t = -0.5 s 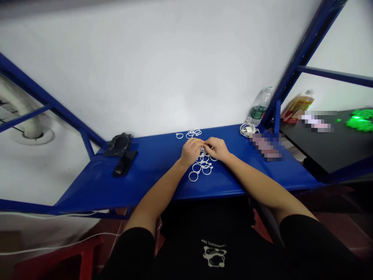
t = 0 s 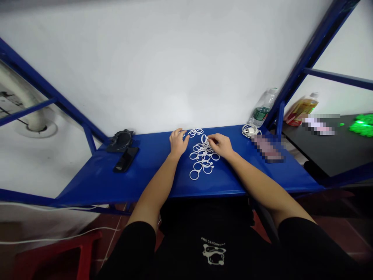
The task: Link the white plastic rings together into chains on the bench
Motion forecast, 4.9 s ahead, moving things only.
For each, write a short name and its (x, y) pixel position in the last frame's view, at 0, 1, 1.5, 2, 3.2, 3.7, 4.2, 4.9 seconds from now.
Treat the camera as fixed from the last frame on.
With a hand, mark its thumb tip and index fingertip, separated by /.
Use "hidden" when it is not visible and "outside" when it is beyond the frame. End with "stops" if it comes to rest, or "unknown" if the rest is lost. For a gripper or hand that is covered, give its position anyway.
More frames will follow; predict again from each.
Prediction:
white plastic ring: (181, 133) (193, 141) (200, 146) hidden hidden hidden hidden hidden
left hand: (188, 135)/(186, 132) (202, 145)/(203, 141) (204, 147)/(204, 137) (204, 150)/(204, 146) (199, 141)/(200, 139) (202, 142)/(203, 140) (202, 143)/(203, 144) (196, 144)/(196, 143)
right hand: (209, 139)/(206, 138) (208, 138)/(204, 134) (205, 141)/(203, 141) (197, 131)/(195, 128) (206, 135)/(203, 133) (204, 141)/(201, 139) (203, 142)/(202, 143) (213, 140)/(207, 136)

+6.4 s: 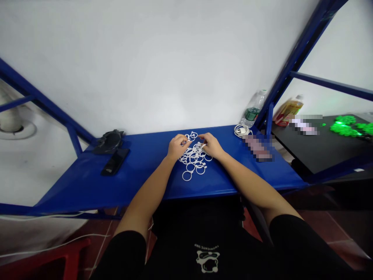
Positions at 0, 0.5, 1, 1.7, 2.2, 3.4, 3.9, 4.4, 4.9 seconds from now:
white plastic ring: hidden hidden hidden hidden (192, 138) (210, 132) (212, 140) hidden hidden
left hand: (191, 141)/(187, 143) (192, 142)/(189, 144) (195, 144)/(195, 144) (196, 145)/(195, 144) (189, 141)/(188, 146) (190, 142)/(190, 146) (190, 143)/(190, 147) (193, 147)/(194, 146) (191, 142)/(193, 141)
right hand: (203, 145)/(197, 137) (201, 146)/(196, 141) (198, 142)/(193, 141) (198, 143)/(193, 143) (197, 137)/(192, 134) (210, 136)/(210, 137) (213, 139)/(209, 135) (201, 145)/(197, 145) (198, 144)/(195, 142)

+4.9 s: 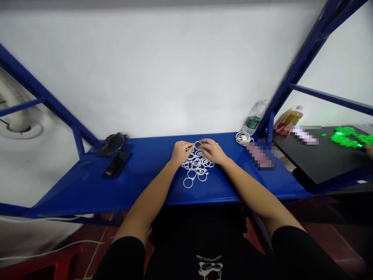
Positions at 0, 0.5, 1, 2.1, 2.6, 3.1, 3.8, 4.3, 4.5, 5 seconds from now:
pile of white plastic rings: (198, 161) (198, 161) (198, 161) (198, 161) (197, 159) (195, 155) (195, 152) (194, 152) (195, 149) (193, 148)
white plastic ring: hidden hidden (213, 145) (198, 146) hidden hidden hidden hidden hidden hidden
left hand: (194, 146)/(195, 146) (199, 149)/(200, 150) (190, 144)/(189, 148) (197, 148)/(197, 149) (191, 170)/(194, 148) (193, 165)/(192, 147) (192, 159)/(194, 148) (193, 155)/(193, 145) (197, 153)/(196, 141) (182, 158)/(176, 143)
right hand: (200, 149)/(197, 147) (199, 150)/(196, 146) (219, 143)/(216, 139) (200, 147)/(196, 147) (200, 163)/(195, 145) (198, 166)/(195, 145) (198, 159)/(194, 147) (197, 158)/(195, 144) (196, 152)/(195, 138) (205, 158)/(204, 142)

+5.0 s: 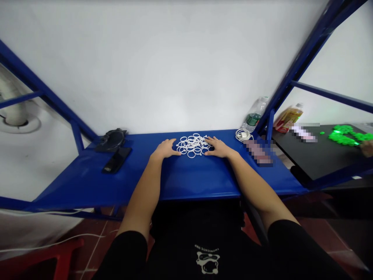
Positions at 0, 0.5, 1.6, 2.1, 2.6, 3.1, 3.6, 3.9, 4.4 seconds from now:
pile of white plastic rings: (193, 145) (196, 143) (196, 141) (197, 137) stops
white plastic ring: hidden hidden hidden (199, 146) (199, 146) (199, 146) (198, 152) stops
left hand: (181, 155)/(176, 140) (188, 149)/(187, 142) (196, 153)/(196, 147) (196, 154)/(196, 147) (196, 154)/(196, 147) (195, 154)/(195, 147) (195, 151)/(195, 145) (196, 151)/(195, 153) (196, 149)/(195, 151)
right hand: (204, 155)/(203, 139) (206, 148)/(206, 138) (200, 154)/(201, 151) (203, 149)/(200, 147) (203, 149)/(200, 147) (204, 148)/(201, 147) (203, 150)/(200, 152) stops

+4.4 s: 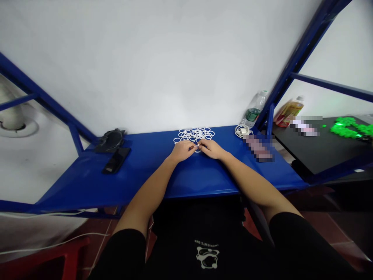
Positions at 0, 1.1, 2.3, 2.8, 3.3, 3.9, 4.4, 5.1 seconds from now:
white plastic ring: (197, 149) (196, 149) (196, 151) (196, 151) (196, 151) (195, 154) (197, 159) (195, 162)
white plastic ring: (177, 140) (177, 140) (193, 145) (194, 145) (195, 145) (200, 154) (194, 155) (192, 157)
white plastic ring: hidden hidden hidden hidden hidden hidden (209, 138) (195, 145)
left hand: (196, 147)/(194, 149) (181, 139)/(182, 138) (194, 146)/(197, 145) (192, 147)/(195, 148) (191, 147)/(196, 143) (199, 154)/(201, 151) (199, 152)/(195, 153) (191, 141)/(192, 139)
right hand: (199, 147)/(198, 148) (201, 150)/(193, 148) (197, 145)/(195, 145) (196, 149)/(195, 149) (199, 144)/(197, 142) (205, 140)/(204, 139) (209, 140)/(209, 139) (196, 149)/(194, 150)

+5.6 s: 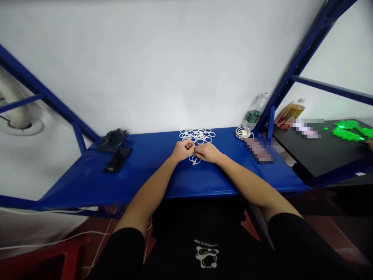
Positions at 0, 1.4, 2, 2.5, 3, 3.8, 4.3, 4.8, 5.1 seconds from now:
white plastic ring: hidden (204, 162) (204, 153) (202, 148) (204, 146) (202, 142) (201, 142) (201, 142) hidden
left hand: (193, 147)/(193, 146) (187, 146)/(191, 149) (184, 142)/(189, 139) (185, 140)/(189, 139) (187, 143)/(191, 140) (190, 144)/(192, 142) (191, 146)/(193, 145) (189, 147)/(193, 146) (191, 149)/(194, 151)
right hand: (194, 153)/(195, 155) (206, 146)/(205, 143) (203, 152)/(202, 153) (202, 146)/(201, 146) (203, 144)/(202, 143) (203, 145)/(198, 144) (204, 146)/(197, 144) (205, 146)/(199, 147) (203, 148)/(196, 149)

